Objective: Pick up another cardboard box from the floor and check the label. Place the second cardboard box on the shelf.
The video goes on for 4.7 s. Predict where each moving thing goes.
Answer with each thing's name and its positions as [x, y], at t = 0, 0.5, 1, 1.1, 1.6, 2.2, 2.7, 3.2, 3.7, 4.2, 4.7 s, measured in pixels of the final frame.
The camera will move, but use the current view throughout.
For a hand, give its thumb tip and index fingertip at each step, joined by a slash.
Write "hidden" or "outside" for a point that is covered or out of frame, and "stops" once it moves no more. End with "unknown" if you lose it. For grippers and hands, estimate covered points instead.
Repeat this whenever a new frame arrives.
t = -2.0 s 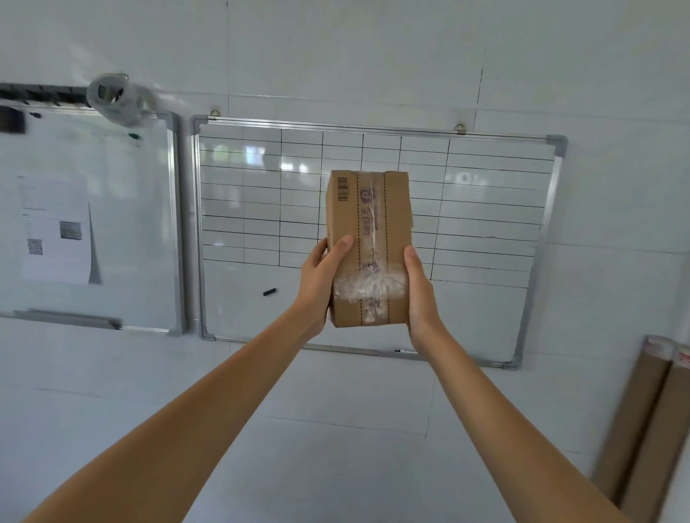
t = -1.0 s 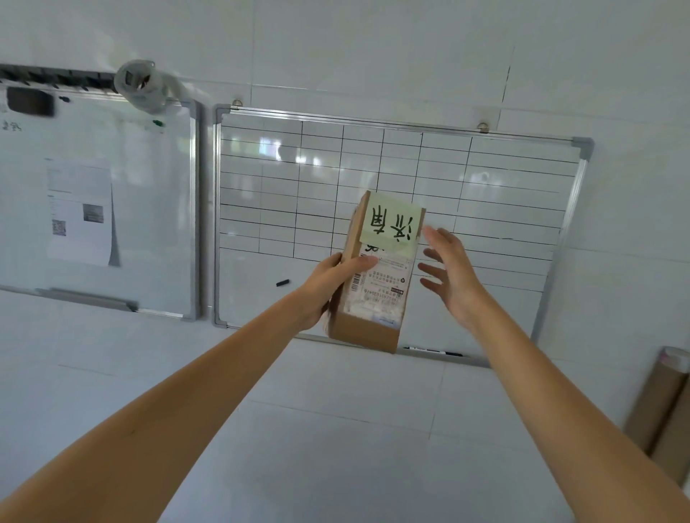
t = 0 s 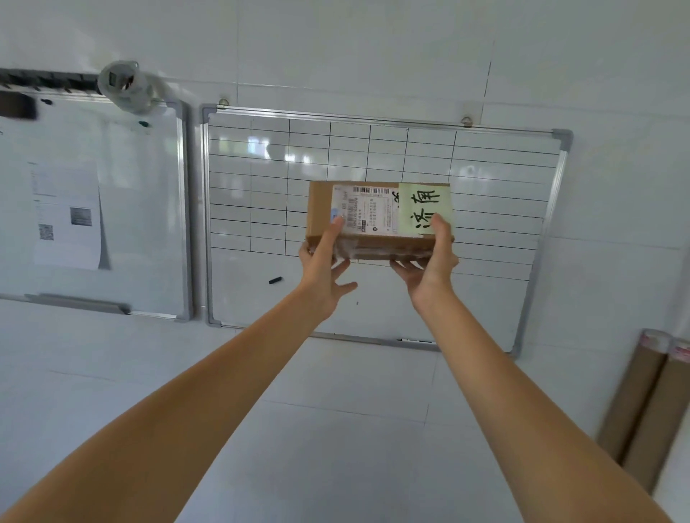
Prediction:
small cardboard box with green 济南 note: [379, 219] [378, 193] [373, 204] [376, 212] [382, 230] [364, 250] [312, 310] [310, 328] [227, 348] [78, 453] outside
left hand: [342, 223]/[325, 238] [349, 159]/[329, 159] [364, 180]/[364, 171] [366, 184]/[375, 184] [347, 187]/[388, 197] [329, 212]/[366, 218] [281, 275]/[313, 284] [284, 298]/[312, 305] [198, 321]/[208, 324] [6, 439]/outside outside
right hand: [423, 216]/[422, 239] [423, 213]/[412, 216] [384, 228]/[377, 235] [390, 214]/[391, 214] [415, 204]/[391, 204] [393, 222]/[368, 223] [339, 285]/[317, 287] [336, 302]/[309, 307] [252, 315]/[221, 326] [108, 392]/[51, 431] outside

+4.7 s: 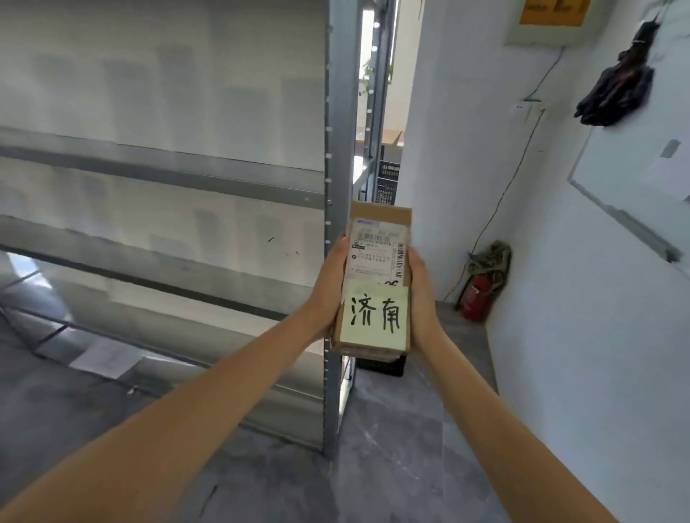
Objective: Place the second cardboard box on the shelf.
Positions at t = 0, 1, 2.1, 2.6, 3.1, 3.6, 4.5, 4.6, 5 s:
small cardboard box with green 济南 note: [374, 280] [164, 240] [43, 212] [14, 191] outside outside outside outside outside
left hand: [348, 241]/[374, 249] [116, 203]/[126, 210] outside/[15, 179] outside outside outside outside outside outside
right hand: [407, 253]/[377, 257] [178, 205]/[157, 222] [54, 181]/[32, 196] [22, 161]/[4, 176] outside outside outside outside outside

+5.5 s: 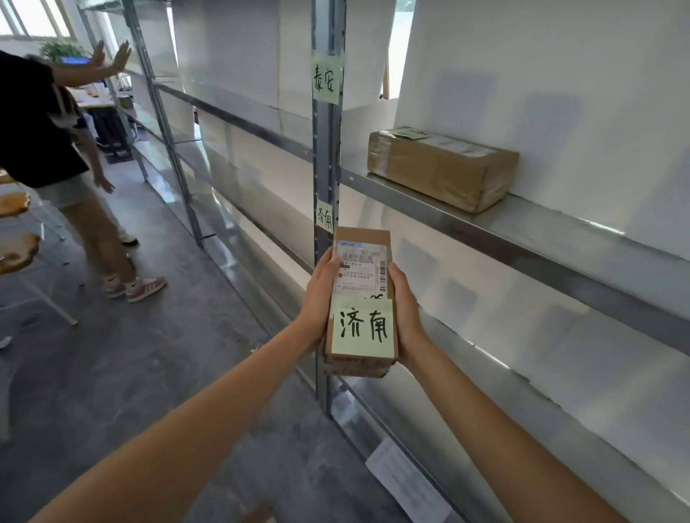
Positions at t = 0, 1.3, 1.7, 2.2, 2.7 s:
small cardboard box with green 济南 note: [361, 301] [280, 312] [325, 285] [357, 293] [400, 295]
left hand: [341, 258]/[347, 255] [300, 264]/[308, 281] [265, 235]/[281, 245] [326, 254]/[336, 263] [373, 263]/[379, 271]
right hand: [386, 267]/[363, 274] [335, 269]/[344, 283] [383, 286]/[377, 290] [397, 311]/[406, 317] [430, 304]/[435, 309]

